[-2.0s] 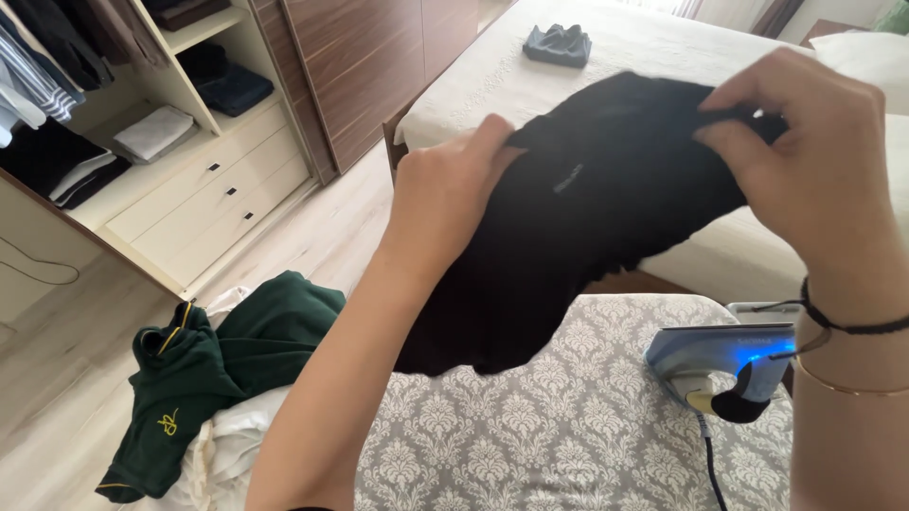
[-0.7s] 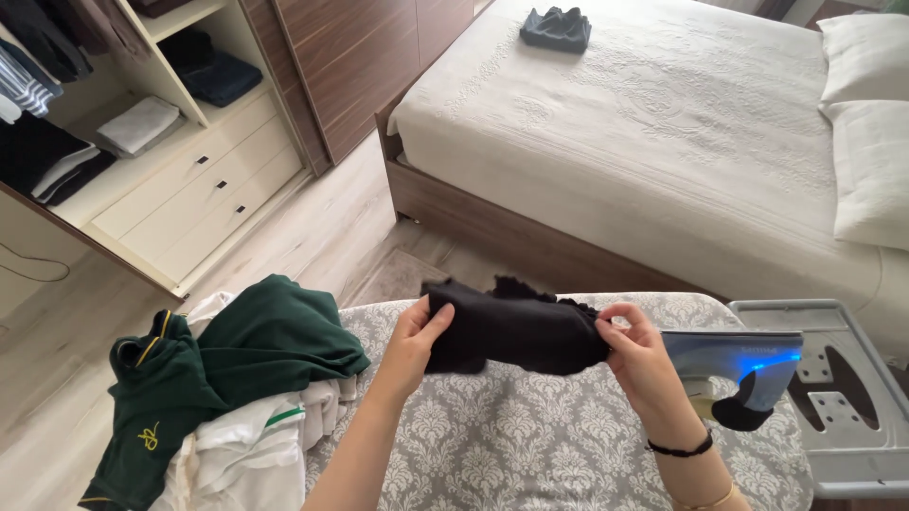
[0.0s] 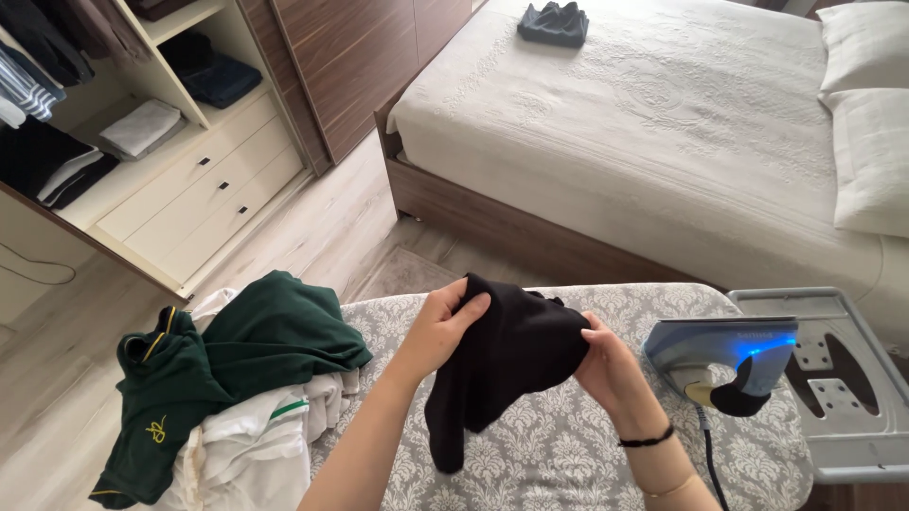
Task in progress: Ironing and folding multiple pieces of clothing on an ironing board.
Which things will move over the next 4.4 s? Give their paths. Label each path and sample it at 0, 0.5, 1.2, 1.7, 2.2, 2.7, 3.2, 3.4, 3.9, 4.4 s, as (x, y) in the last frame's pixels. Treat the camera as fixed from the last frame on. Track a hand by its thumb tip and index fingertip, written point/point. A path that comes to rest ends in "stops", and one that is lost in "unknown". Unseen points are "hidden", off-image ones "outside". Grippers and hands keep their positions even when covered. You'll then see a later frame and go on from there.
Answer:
black garment: (504, 355) (490, 347) (492, 348) (523, 333) (498, 276) (499, 378) (498, 341) (497, 343) (491, 342) (491, 351)
left hand: (488, 297)/(493, 304) (483, 287)/(492, 293) (462, 289)/(471, 295) (444, 277)/(441, 264) (439, 337)/(443, 297) (439, 455)/(444, 441) (442, 316)/(436, 319) (443, 315)/(433, 318) (470, 334)/(449, 305) (444, 340)/(423, 344)
right hand: (584, 331)/(576, 321) (575, 342)/(526, 342) (565, 336)/(540, 327) (600, 263)/(587, 254) (581, 335)/(580, 302) (573, 460)/(565, 440) (548, 304)/(556, 302) (544, 306)/(556, 305) (512, 332)/(524, 304) (538, 337)/(557, 340)

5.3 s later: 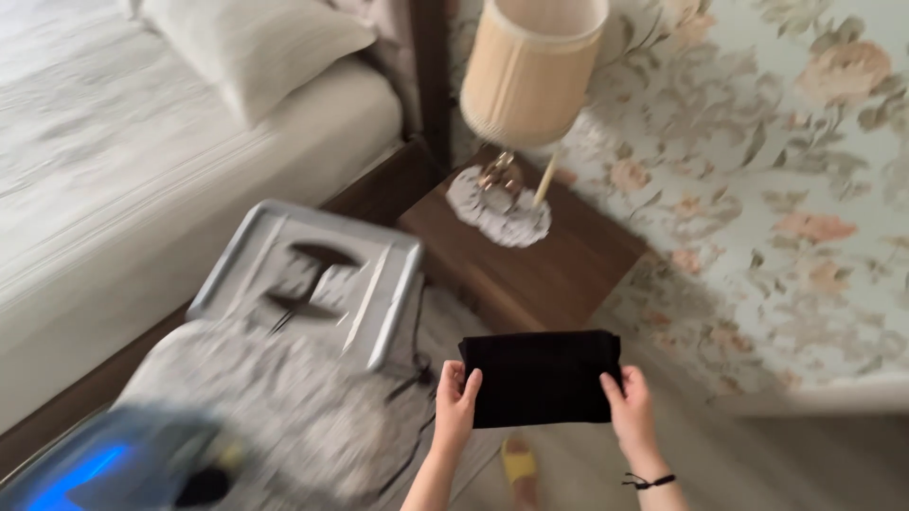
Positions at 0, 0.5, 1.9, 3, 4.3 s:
black garment: (540, 379) (538, 304) hidden hidden hidden
left hand: (478, 370)/(470, 374) (493, 295)/(486, 294) outside unknown
right hand: (606, 370)/(609, 368) (582, 305)/(586, 301) outside outside outside

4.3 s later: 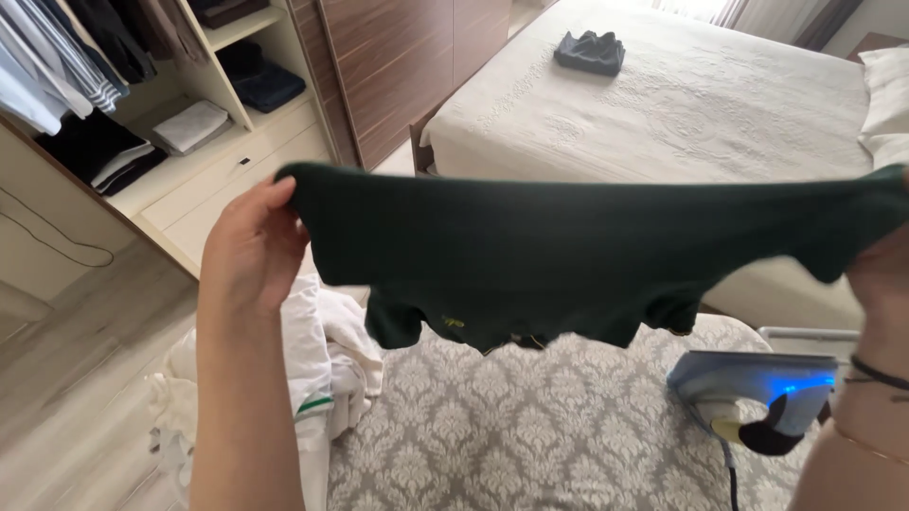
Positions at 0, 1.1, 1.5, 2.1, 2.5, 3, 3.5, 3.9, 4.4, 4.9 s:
dark green polo shirt: (554, 255) (521, 385) (521, 407) (510, 381) (512, 389) (517, 416) (521, 415) (517, 410) (526, 387) (513, 395)
left hand: (282, 182)/(303, 181) (387, 425)/(394, 423) (403, 443)/(390, 429) (397, 313)/(390, 322) (411, 335)/(389, 341) (407, 471)/(394, 486) (406, 475)/(387, 475) (517, 406)/(504, 372) (545, 382)/(526, 348) (719, 477)/(721, 445)
right hand: (887, 196)/(856, 188) (675, 435)/(677, 436) (626, 438)/(649, 440) (608, 308)/(617, 311) (605, 344)/(622, 356) (632, 485)/(639, 502) (640, 485)/(665, 486) (519, 380)/(528, 349) (566, 391)/(605, 372) (737, 486)/(780, 500)

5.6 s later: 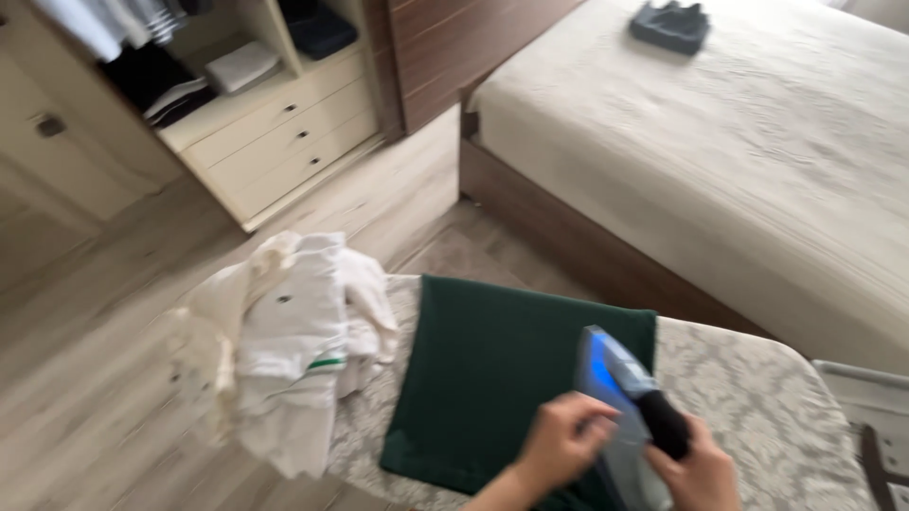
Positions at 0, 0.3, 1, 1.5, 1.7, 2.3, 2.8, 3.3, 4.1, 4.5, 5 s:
blue steam iron: (632, 419) (499, 408) (462, 424) (423, 453) (478, 459) (547, 342) (588, 346) (557, 474) (649, 366) (645, 386) (759, 429)
left hand: (608, 425)/(611, 415) (416, 383)/(404, 376) (397, 436)/(388, 445) (357, 374)/(353, 385) (390, 378)/(389, 379) (464, 421)/(445, 379) (463, 419)/(442, 377) (464, 396)/(455, 373) (540, 455)/(528, 403) (536, 450)/(527, 403) (446, 360)/(433, 351)
right hand: (652, 449)/(678, 415) (491, 399)/(492, 350) (456, 419)/(441, 365) (414, 465)/(383, 416) (472, 468)/(445, 418) (539, 322)/(542, 281) (578, 322)/(591, 286) (561, 480)/(544, 410) (651, 343)/(670, 306) (641, 366)/(659, 324) (730, 378)/(762, 362)

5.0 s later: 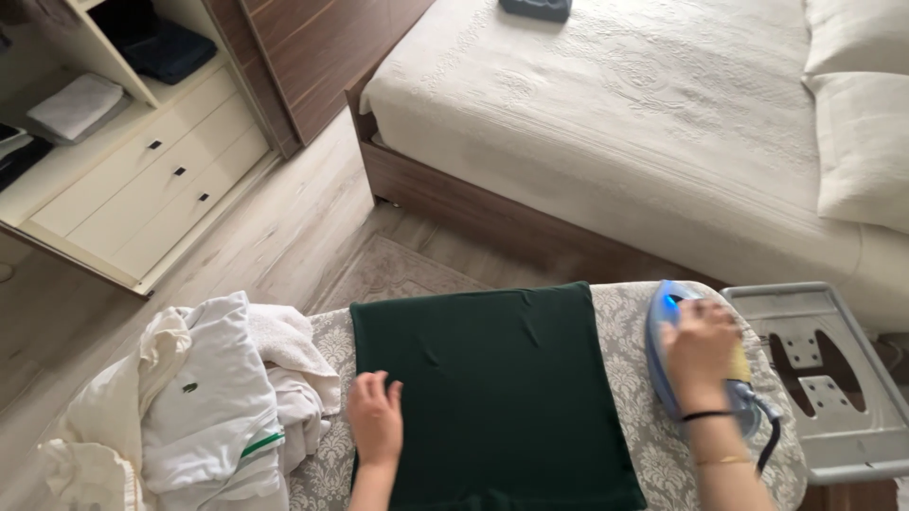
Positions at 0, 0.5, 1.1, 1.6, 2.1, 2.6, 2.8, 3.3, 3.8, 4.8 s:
dark green polo shirt: (486, 402) (490, 400) (488, 408) (488, 432) (486, 425) (472, 397) (477, 389) (475, 375) (473, 377) (471, 396)
left hand: (398, 382)/(382, 376) (376, 358)/(368, 364) (348, 475)/(336, 476) outside outside (400, 332)/(378, 308) (374, 343)/(351, 324) (440, 310)/(431, 302) (497, 360)/(491, 324) (603, 374)/(599, 341)
right hand: (665, 325)/(688, 304) (581, 339)/(591, 344) (648, 431)/(652, 432) outside unknown

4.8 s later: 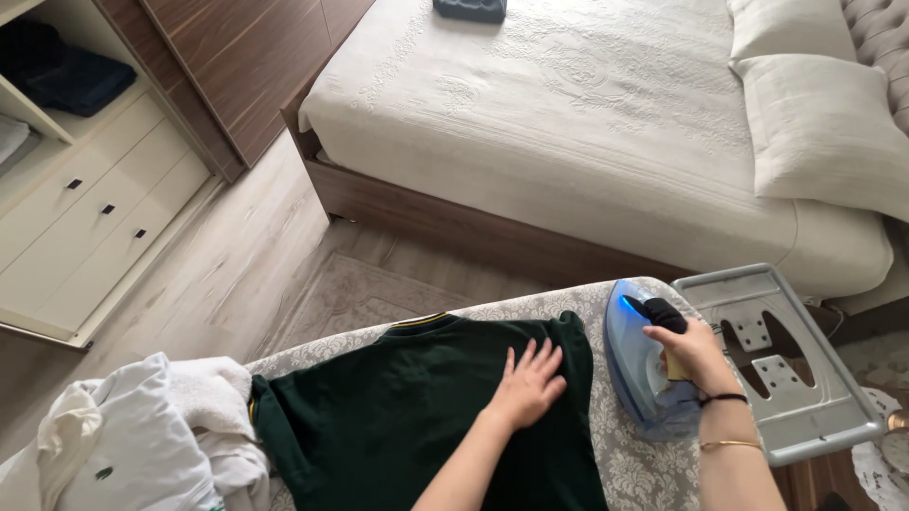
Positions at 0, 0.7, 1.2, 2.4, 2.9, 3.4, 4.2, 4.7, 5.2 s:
dark green polo shirt: (433, 419) (433, 419) (433, 419) (433, 419) (433, 419) (428, 441) (439, 444) (444, 432) (448, 431)
blue steam iron: (656, 358) (540, 424) (505, 387) (368, 412) (410, 468) (529, 435) (541, 447) stops
left hand: (562, 384)/(557, 350) (471, 423)/(452, 382) (451, 427)/(430, 385) (353, 482)/(320, 452) (289, 431)/(275, 427) (286, 397)/(262, 398) (408, 450)/(383, 444) (416, 490)/(413, 464) (433, 465)/(427, 451)
right hand: (647, 332)/(666, 334) (533, 403)/(565, 374) (494, 358)/(522, 331) (340, 397)/(352, 349) (385, 456)/(388, 404) (527, 425)/(550, 380) (423, 442)/(427, 411) (463, 444)/(446, 426) (451, 476)/(440, 448)

